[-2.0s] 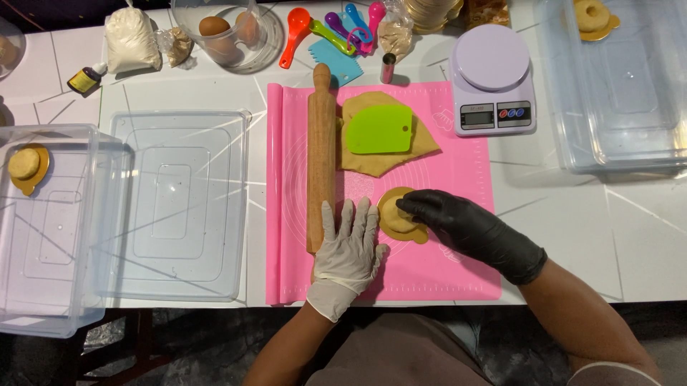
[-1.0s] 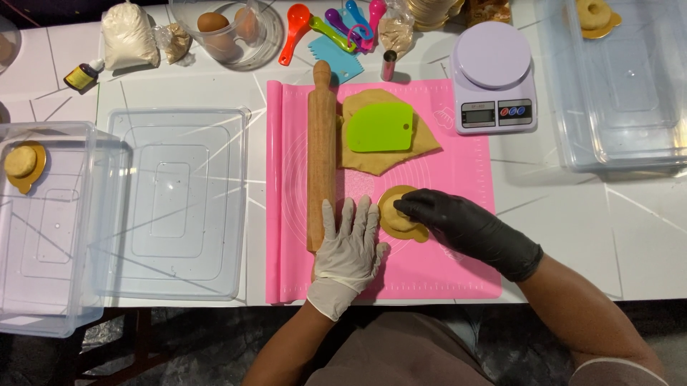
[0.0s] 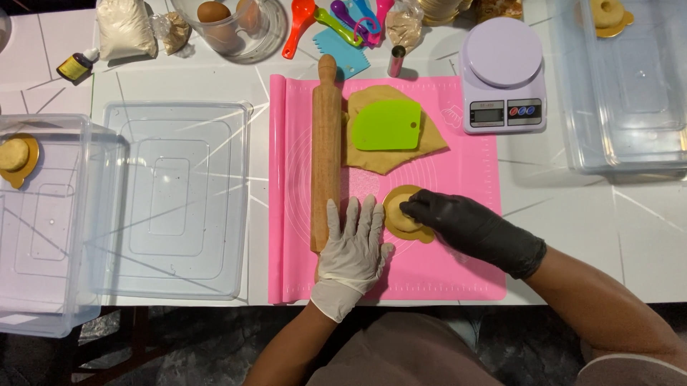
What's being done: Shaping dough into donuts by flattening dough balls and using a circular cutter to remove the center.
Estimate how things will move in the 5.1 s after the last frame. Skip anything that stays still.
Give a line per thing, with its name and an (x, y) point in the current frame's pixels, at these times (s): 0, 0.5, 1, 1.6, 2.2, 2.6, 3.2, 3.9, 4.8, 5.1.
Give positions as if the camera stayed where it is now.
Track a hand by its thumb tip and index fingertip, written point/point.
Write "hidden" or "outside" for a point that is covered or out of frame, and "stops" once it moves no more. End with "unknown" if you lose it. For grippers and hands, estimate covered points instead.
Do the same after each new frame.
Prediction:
right hand: (424, 224)/(409, 213) (417, 224)/(407, 208) (415, 239)/(398, 197) (432, 217)/(410, 209) (424, 220)/(413, 212) (423, 222)/(412, 214) (419, 220)/(397, 208) (407, 229)/(415, 205) (412, 224)/(410, 210) (414, 212)/(411, 196)

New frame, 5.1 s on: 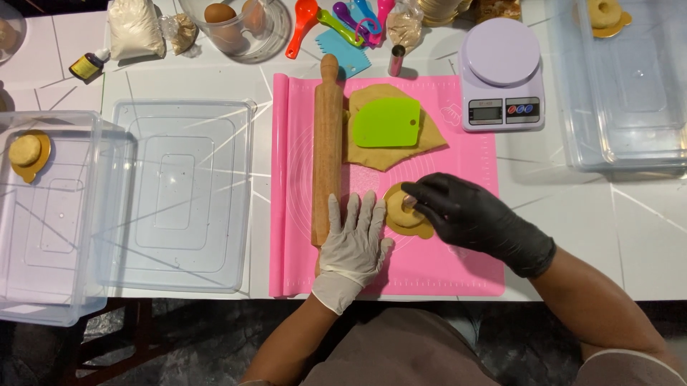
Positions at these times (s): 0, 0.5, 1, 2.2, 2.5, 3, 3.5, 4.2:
metal tube cutter: (409, 202) (454, 135) (427, 132) (441, 114) (453, 96) (441, 94) stops
dough donut on gold board: (408, 209) (408, 209) (408, 209) (408, 209) (408, 209) (408, 209) (408, 209) (415, 195)
small dough plug: hidden hidden (416, 140) (362, 125) (344, 118) stops
left hand: (392, 242)/(383, 204) (385, 238)/(378, 211) (408, 167)/(396, 134) (368, 142)/(365, 118) (338, 126)/(336, 107) (341, 124)/(348, 99) (380, 217)/(379, 190) (394, 222)/(384, 190)
right hand: (412, 206)/(409, 190) (469, 126)/(465, 111) (441, 119)/(438, 126) (441, 113)/(440, 116) (442, 99)/(459, 92) (445, 102)/(459, 76) (424, 248)/(445, 226) (455, 196)/(460, 188)

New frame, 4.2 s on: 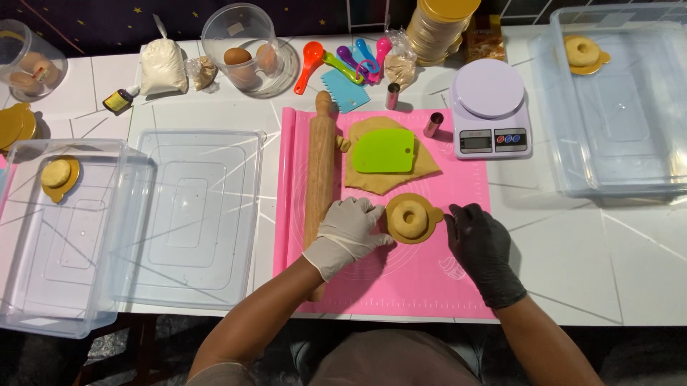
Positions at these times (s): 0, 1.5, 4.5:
dough donut on gold board: (410, 218) (433, 205) (635, 56)
left hand: (389, 243)/(381, 212) (372, 255)/(365, 229) (365, 238)/(359, 231)
right hand: (447, 219)/(451, 211) (467, 206)/(468, 192) (668, 70)/(668, 51)

